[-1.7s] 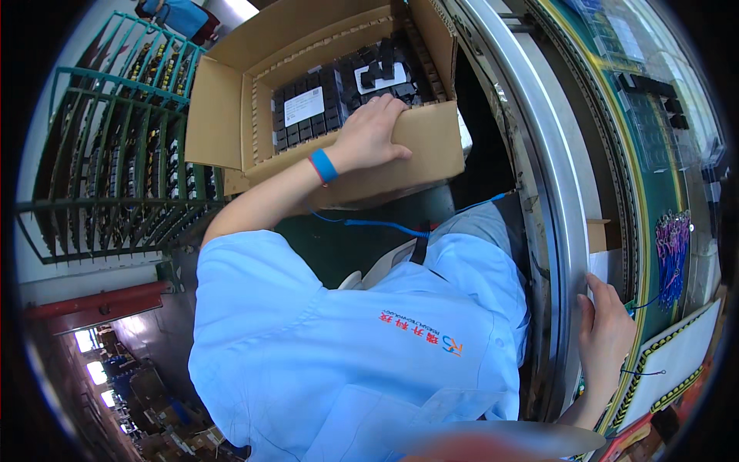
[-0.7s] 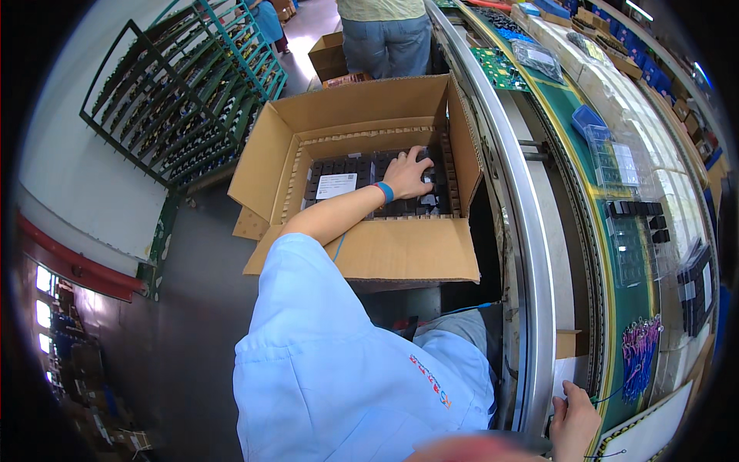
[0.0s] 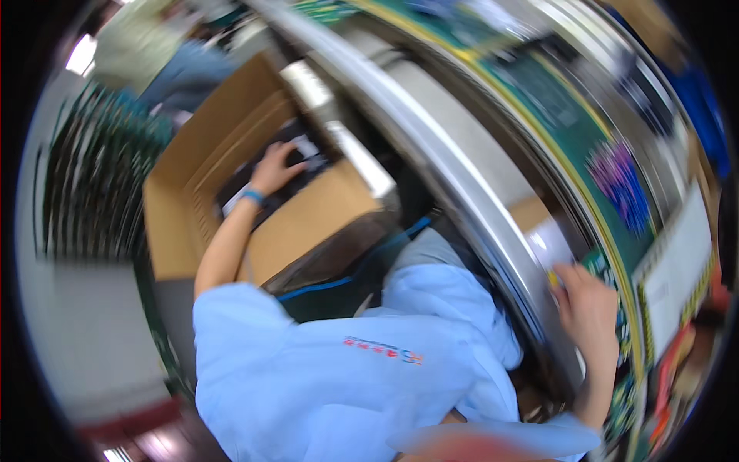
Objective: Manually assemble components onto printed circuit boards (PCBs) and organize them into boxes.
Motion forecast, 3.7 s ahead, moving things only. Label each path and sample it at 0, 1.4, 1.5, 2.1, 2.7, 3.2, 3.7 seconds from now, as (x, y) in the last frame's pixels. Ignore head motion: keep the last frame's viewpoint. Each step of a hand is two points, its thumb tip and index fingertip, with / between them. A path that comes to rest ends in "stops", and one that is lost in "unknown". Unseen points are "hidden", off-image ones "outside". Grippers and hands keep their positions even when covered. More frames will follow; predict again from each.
black cube relay: hidden (247, 167) (244, 167) (533, 84) (600, 261) (597, 153) hidden
black cube relay: hidden hidden hidden hidden (650, 264) (649, 298) (547, 293)
left hand: (298, 170)/(289, 150) (241, 148)/(259, 156) (240, 145)/(259, 153) (563, 82)/(556, 69) (662, 240)/(630, 292) (639, 139)/(640, 144) outside/(350, 4)
right hand: (555, 287)/(559, 270) (605, 287)/(608, 264) (606, 284)/(608, 261) (629, 289)/(633, 267) (644, 269)/(643, 240) (664, 299)/(653, 271) (548, 309)/(557, 283)

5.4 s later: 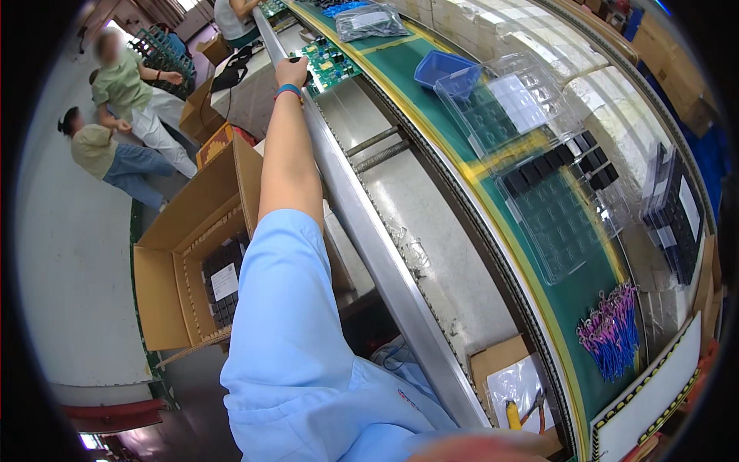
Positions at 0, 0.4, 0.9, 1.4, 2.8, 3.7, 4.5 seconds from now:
black cube relay: hidden hidden hidden hidden (505, 386) (414, 449) (419, 438)
black cube relay: hidden hidden hidden hidden hidden (455, 439) (439, 423)
black cube relay: hidden hidden hidden hidden (537, 446) (523, 421) hidden
green circuit board: (324, 65) (330, 69) (329, 72) (341, 95) (512, 368) (517, 357) (517, 357)
left hand: (302, 57)/(296, 63) (325, 54)/(319, 59) (328, 62)/(318, 67) (337, 87)/(325, 89) (493, 402)/(511, 383) (456, 447)/(470, 443) (441, 429)/(455, 424)
right hand: outside outside outside (558, 448)/(564, 443) outside/(544, 444) (507, 436)/(534, 418) (504, 420)/(524, 402)

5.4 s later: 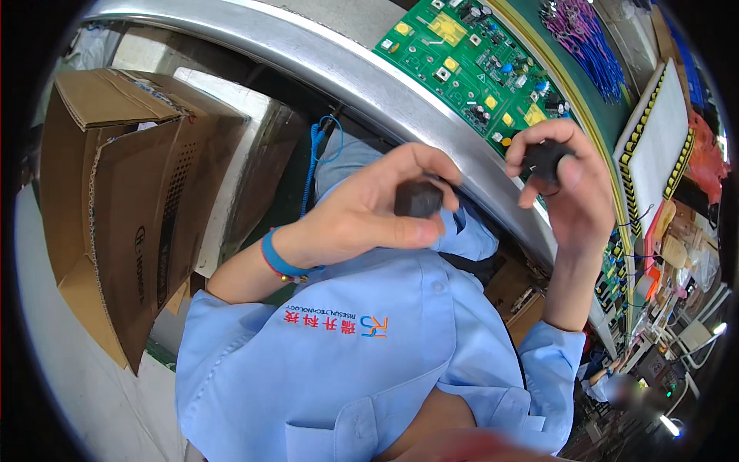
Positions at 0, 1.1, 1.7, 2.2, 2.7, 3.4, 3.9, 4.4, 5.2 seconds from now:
black cube relay: (418, 199) (367, 45) (400, 46) (417, 52) (429, 64) (472, 103) stops
black cube relay: (545, 164) (482, 96) (455, 110) stops
left hand: (434, 237)/(456, 178) (337, 33)/(373, 15) (398, 68)/(421, 20) (400, 74)/(428, 38) (413, 85)/(439, 55) (568, 58)/(583, 55) (571, 36)/(581, 37) (611, 63)/(626, 80) (558, 92)/(568, 97)
right hand: (562, 162)/(524, 129) (481, 124)/(482, 68) (503, 136)/(521, 64) (640, 452)/(623, 456) unknown

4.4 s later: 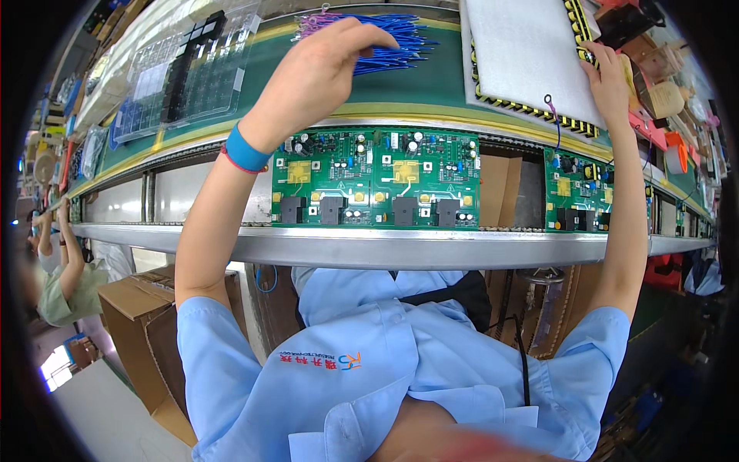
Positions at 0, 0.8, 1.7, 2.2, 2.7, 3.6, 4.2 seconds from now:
blue wire with ring terminal: hidden (391, 125) (353, 71) (386, 89) stops
blue wire with ring terminal: hidden hidden (338, 74) (348, 88) (276, 134) (245, 102) (222, 127)
small yellow transformer: hidden (581, 79) (452, 130) (443, 139) hidden hidden hidden
small yellow transformer: hidden (610, 119) hidden hidden (408, 143) (357, 143) (333, 144)
left hand: (360, 52)/(383, 45) (371, 120)/(377, 115) (373, 144)/(386, 132) (370, 98)/(380, 47) (271, 127)/(265, 127) (274, 135)/(269, 136) (235, 120)/(223, 87)
right hand: (585, 59)/(584, 42) (598, 80)/(567, 60) (471, 160)/(472, 133) (463, 164)/(467, 140) (415, 155)/(408, 145) (374, 166)/(355, 141) (363, 153)/(321, 117)

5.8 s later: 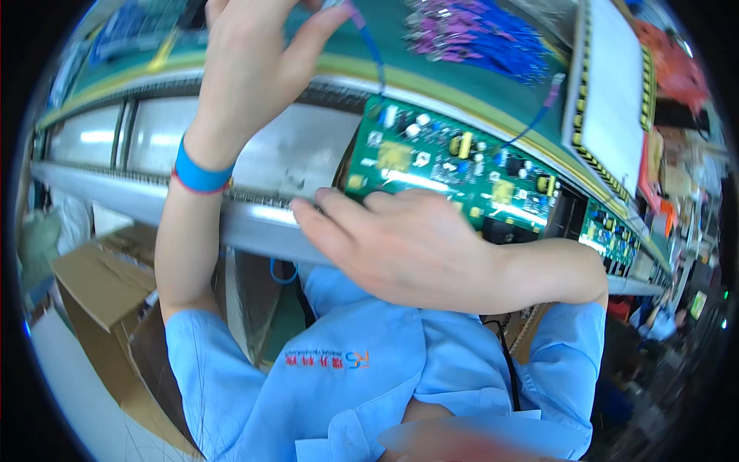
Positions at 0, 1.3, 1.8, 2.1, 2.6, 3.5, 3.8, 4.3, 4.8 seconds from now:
green circuit board: (456, 171) (545, 195) (602, 223) (619, 233) (613, 240) stops
black water bottle: hidden hidden hidden (678, 109) (678, 109) (699, 254) (599, 412) (525, 458) outside
left hand: (333, 16)/outside (354, 18)/outside (354, 30)/(357, 11) (350, 74)/(371, 57) (467, 218)/(495, 219) (451, 199)/(465, 203) (455, 174)/(464, 174) (458, 149)/(464, 146) (455, 148)/(458, 141)
right hand: (355, 244)/(323, 205) (493, 194)/(491, 190) (560, 213)/(561, 207) (576, 227)/(576, 223) (694, 132)/(692, 130) unknown

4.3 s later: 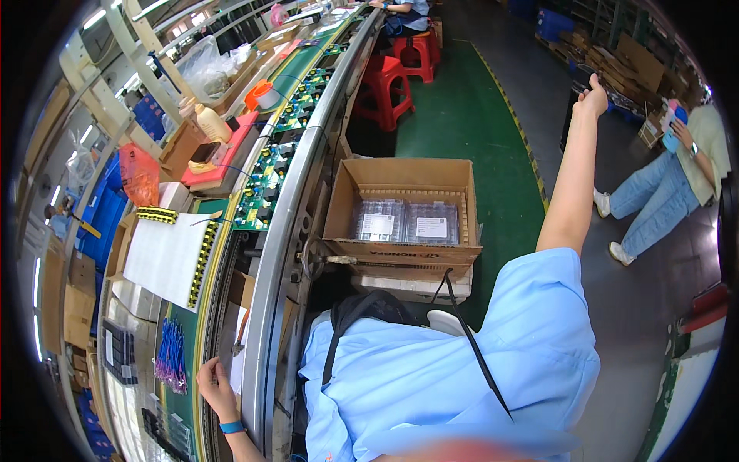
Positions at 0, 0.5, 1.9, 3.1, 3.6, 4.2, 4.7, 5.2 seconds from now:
black water bottle: (573, 118) (589, 74) (569, 85) (513, 125) hidden hidden hidden hidden
left hand: (219, 365)/(218, 361) (221, 365)/(219, 361) (223, 367)/(224, 363) (226, 378)/(226, 375) (229, 380)/(230, 377) (235, 370)/(232, 367) (240, 363)/(239, 360) (236, 389)/(235, 388)
right hand: (593, 71)/(590, 76) (615, 64)/(607, 64) (592, 42)/(593, 49) (521, 88)/(521, 91) (529, 105)/(530, 104) (522, 134)/(521, 128) (244, 210)/(235, 209) (262, 353)/(257, 359)

